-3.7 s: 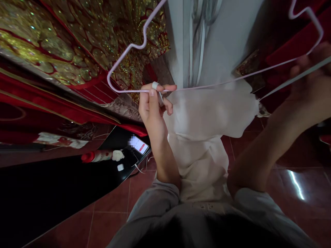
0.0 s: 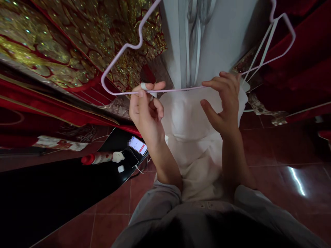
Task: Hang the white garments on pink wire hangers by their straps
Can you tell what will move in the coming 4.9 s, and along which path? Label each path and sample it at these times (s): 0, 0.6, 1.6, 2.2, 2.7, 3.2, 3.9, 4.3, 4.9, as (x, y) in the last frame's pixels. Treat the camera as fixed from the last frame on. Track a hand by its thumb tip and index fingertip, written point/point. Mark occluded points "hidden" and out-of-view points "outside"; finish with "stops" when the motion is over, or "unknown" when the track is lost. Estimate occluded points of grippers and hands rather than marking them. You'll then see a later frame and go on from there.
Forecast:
pink wire hanger: (197, 87) (207, 82) (210, 83) (208, 81) (207, 84) (210, 84) (211, 83) (211, 84) (199, 87)
left hand: (140, 83)/(153, 91) (147, 88)/(160, 93) (147, 87)/(159, 95) (151, 86)/(157, 92) (127, 76)/(114, 65) (122, 72)/(127, 73) (130, 78)/(138, 86) (134, 82)/(144, 87) (81, 69)/(119, 62)
right hand: (202, 103)/(201, 87) (248, 75)/(253, 72) unknown

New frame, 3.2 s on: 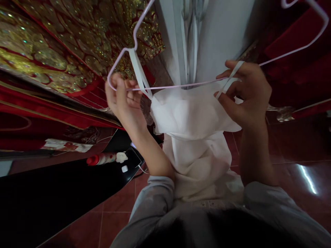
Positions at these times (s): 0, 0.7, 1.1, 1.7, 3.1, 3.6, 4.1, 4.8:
pink wire hanger: (207, 83) (208, 81) (208, 82) (196, 86) (205, 81) (205, 83) (203, 82) (200, 87)
left hand: (118, 75)/(122, 75) (125, 81)/(134, 88) (130, 84)/(140, 89) (74, 75)/(110, 66) (141, 85)/(153, 94) (142, 85)/(155, 95) (143, 86)/(156, 94) (75, 71)/(109, 54)
right hand: (215, 97)/(226, 66) (271, 46)/(292, 12) (237, 59)/(239, 43) (198, 103)/(197, 87) (248, 73)/(253, 77) unknown

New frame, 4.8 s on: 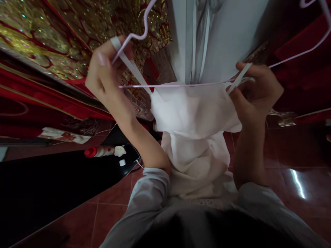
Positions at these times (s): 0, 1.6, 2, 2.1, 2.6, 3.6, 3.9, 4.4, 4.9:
pink wire hanger: (209, 84) (216, 79) (216, 78) (216, 79) (206, 82) (209, 80) (213, 79) (210, 81) (219, 78)
white strappy garment: (195, 138) (201, 136) (201, 135) (200, 135) (195, 137) (201, 137) (204, 138) (204, 139) (206, 138)
left hand: (79, 56)/(117, 40) (136, 75)/(141, 79) (139, 73)/(144, 81) (140, 74)/(145, 80) (137, 81)/(157, 87) (147, 79)/(161, 87) (147, 80)/(163, 89) (142, 81)/(159, 88) (149, 80)/(163, 88)

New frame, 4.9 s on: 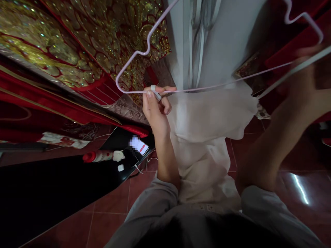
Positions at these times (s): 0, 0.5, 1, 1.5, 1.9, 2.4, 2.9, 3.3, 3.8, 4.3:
pink wire hanger: (212, 86) (204, 91) (206, 91) (198, 91) (206, 86) (209, 89) (211, 86) (205, 91) (209, 89) (210, 84)
white strappy garment: (203, 141) (195, 141) (192, 141) (194, 141) (199, 140) (199, 140) (199, 139) (197, 141) (194, 141) (198, 140)
left hand: (149, 88)/(162, 95) (119, 98)/(114, 90) (123, 65)/(110, 58) (143, 91)/(147, 88) (151, 89)/(157, 93) (148, 90)/(155, 93) (150, 89)/(157, 94) (151, 91)/(161, 94) (89, 87)/(97, 67) (152, 84)/(161, 95)

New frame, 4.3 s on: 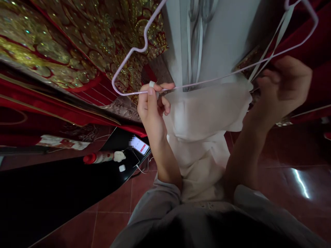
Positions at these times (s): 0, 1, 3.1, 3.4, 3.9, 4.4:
pink wire hanger: (212, 80) (212, 81) (211, 81) (208, 85) stops
left hand: (150, 81)/(160, 93) (151, 83)/(161, 94) (138, 83)/(149, 92) (142, 90)/(156, 93) (92, 85)/(104, 73) (142, 82)/(158, 89)
right hand: (256, 83)/(270, 67) (323, 51)/outside unknown

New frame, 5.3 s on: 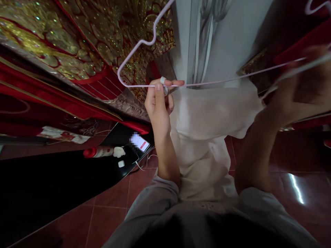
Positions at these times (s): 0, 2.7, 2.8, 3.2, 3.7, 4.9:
pink wire hanger: (220, 82) (218, 83) (218, 82) (209, 86) (208, 86) (215, 79)
white strappy garment: (206, 138) (203, 138) (203, 138) (200, 140) (199, 140) (203, 139)
left hand: (158, 79)/(170, 88) (159, 74)/(163, 78) (160, 75)/(163, 78) (113, 79)/(123, 80) (138, 82)/(150, 77) (153, 80)/(163, 82)

